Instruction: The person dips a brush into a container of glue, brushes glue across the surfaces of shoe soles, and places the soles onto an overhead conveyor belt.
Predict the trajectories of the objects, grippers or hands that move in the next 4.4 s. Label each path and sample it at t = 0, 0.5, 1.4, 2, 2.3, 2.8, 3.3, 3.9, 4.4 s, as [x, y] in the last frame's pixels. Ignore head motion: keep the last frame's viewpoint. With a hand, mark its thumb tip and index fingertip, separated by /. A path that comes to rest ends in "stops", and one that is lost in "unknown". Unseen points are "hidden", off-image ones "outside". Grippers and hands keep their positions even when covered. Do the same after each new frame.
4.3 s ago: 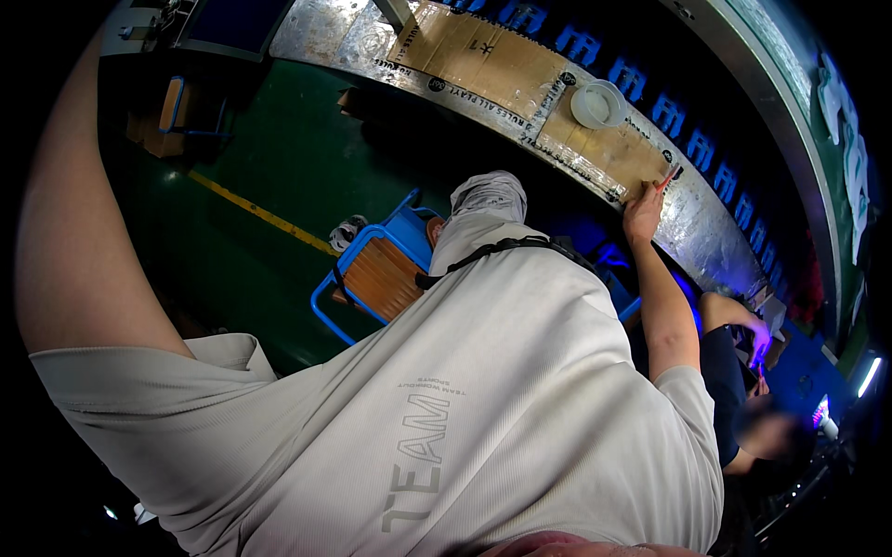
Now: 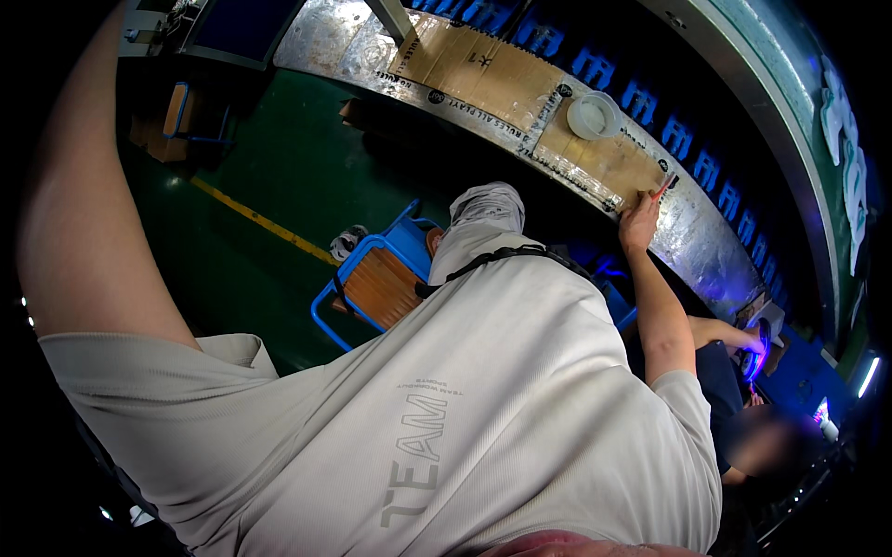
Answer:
orange-handled glue brush: [663, 188] [679, 206] [664, 198] [666, 202] [668, 205] [670, 199] stops
right hand: [632, 208]/[643, 192] [650, 209]/[665, 198] [637, 193]/[652, 190] [638, 200]/[653, 197] [641, 201]/[657, 197] [641, 194]/[656, 192] stops

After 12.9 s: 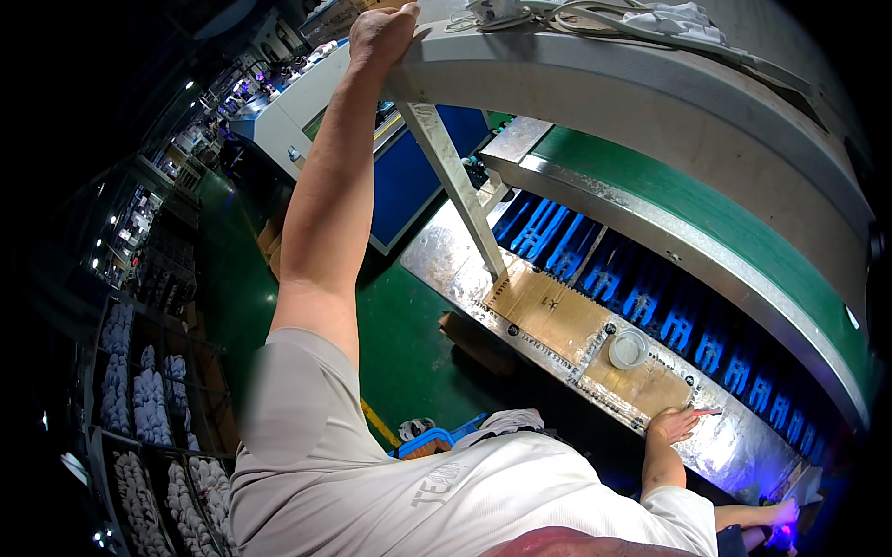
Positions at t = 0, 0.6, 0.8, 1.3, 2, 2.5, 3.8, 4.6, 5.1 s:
orange-handled glue brush: hidden [701, 410] [701, 409] [700, 408] [700, 409] [703, 416] [498, 285] [505, 280] [516, 291]
white and teal shoe sole: hidden hidden hidden hidden hidden [451, 234] [451, 234] [458, 248] [464, 269]
white and teal shoe sole: hidden hidden hidden hidden hidden [422, 213] [422, 213] [421, 241] [434, 281]
white sole with teal stripe: hidden hidden hidden hidden hidden [463, 246] [463, 246] [472, 254] [479, 261]
stack of white shoe soles: hidden hidden hidden hidden hidden [433, 223] [433, 223] [435, 247] [448, 286]
left hand: [411, 8]/[408, 27] [414, 11]/[410, 28] [414, 12]/[411, 28] [418, 14]/[415, 29] [382, 9]/[382, 20] [380, 30]/[366, 24] [439, 237]/[439, 243] [432, 271]/[438, 276] [443, 311]/[446, 310]

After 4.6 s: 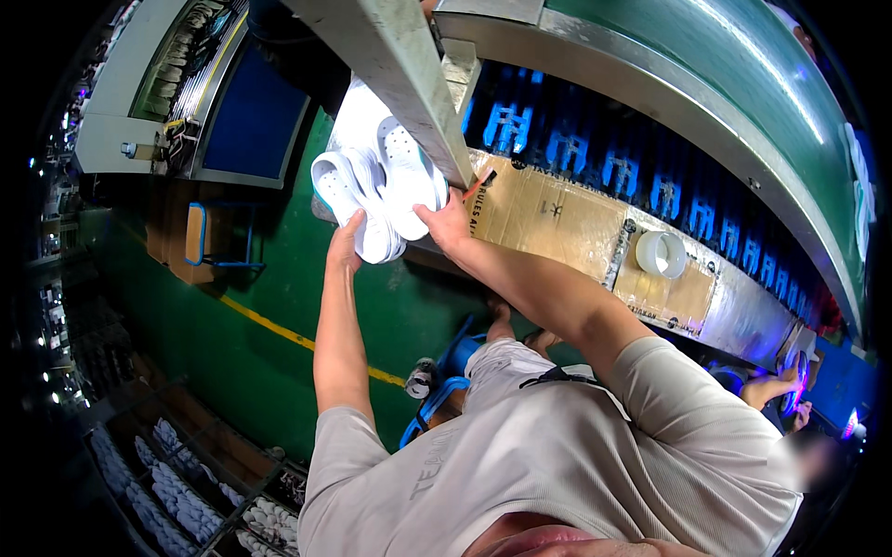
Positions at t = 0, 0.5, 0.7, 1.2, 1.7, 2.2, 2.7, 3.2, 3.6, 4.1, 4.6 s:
orange-handled glue brush: [474, 188] [500, 204] [551, 227] [623, 250] [614, 253] [626, 264] [697, 324] [708, 283] [686, 258] [687, 267] [691, 269]
white and teal shoe sole: [406, 181] [432, 214] [482, 250] [576, 222] [562, 221] [551, 225] [543, 217] [545, 213] [575, 237] [570, 247] [565, 267]
white and teal shoe sole: [348, 205] [404, 266] [456, 299] [538, 221] [543, 210] [523, 211] [518, 227] stops
white sole with teal stripe: [431, 181] [456, 196] [508, 231] [610, 219] [604, 218] [619, 229] stops
stack of white shoe soles: [374, 202] [434, 265] [484, 294] [586, 229] [611, 225] [614, 246] [622, 276] stops
left hand: [364, 211]/[369, 207] [408, 265]/[405, 255] [452, 294]/[444, 280] [511, 227]/[496, 210] [511, 224]/[484, 200] [508, 225]/[494, 208] [543, 225]/[524, 211] [534, 216]/[522, 214] [532, 227]/[552, 224] [543, 235]/[561, 227] [541, 267]/[575, 248]
right hand: [416, 207]/[441, 187] [451, 234]/[472, 208] [500, 268]/[515, 239] [567, 256]/[592, 241] [565, 271]/[594, 248] [593, 315]/[613, 274] [689, 338]/[691, 320] [708, 286]/[701, 282] [684, 258]/[679, 256] [688, 266]/[683, 260] [692, 272]/[689, 264]

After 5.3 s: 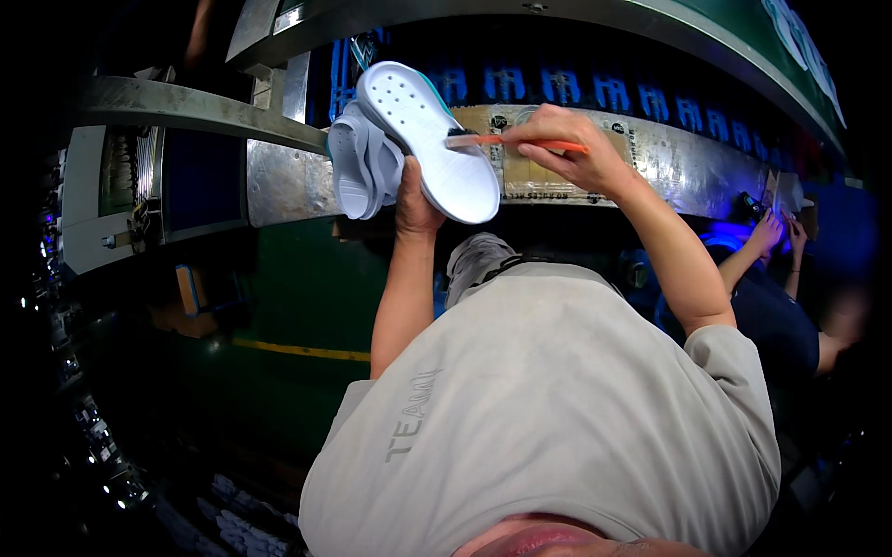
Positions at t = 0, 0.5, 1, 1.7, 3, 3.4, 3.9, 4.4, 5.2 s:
orange-handled glue brush: [513, 141] [522, 182] [535, 135] [559, 134] [671, 185] [623, 171] [556, 128] [569, 124] [551, 119]
white and teal shoe sole: [429, 142] [425, 113] [465, 139] [485, 210] outside hidden hidden hidden hidden
white and teal shoe sole: [350, 168] [350, 168] [350, 168] [350, 168] [350, 168] [350, 168] [345, 163] [402, 181] [488, 205]
left hand: [408, 160]/[451, 126] [401, 121]/[438, 102] [435, 132]/[474, 125] [478, 181]/[518, 209] outside [378, 102]/[368, 106] [364, 164]/[326, 164] [387, 192]/[403, 154] [457, 174]/[504, 181]
right hand: [525, 150]/[510, 137] [528, 180]/[513, 185] [545, 132]/[525, 133] [564, 146]/[551, 141] [682, 194]/[674, 179] [635, 175]/[625, 167] [559, 132]/[558, 129] [568, 124]/[567, 123] [555, 132]/[541, 124]

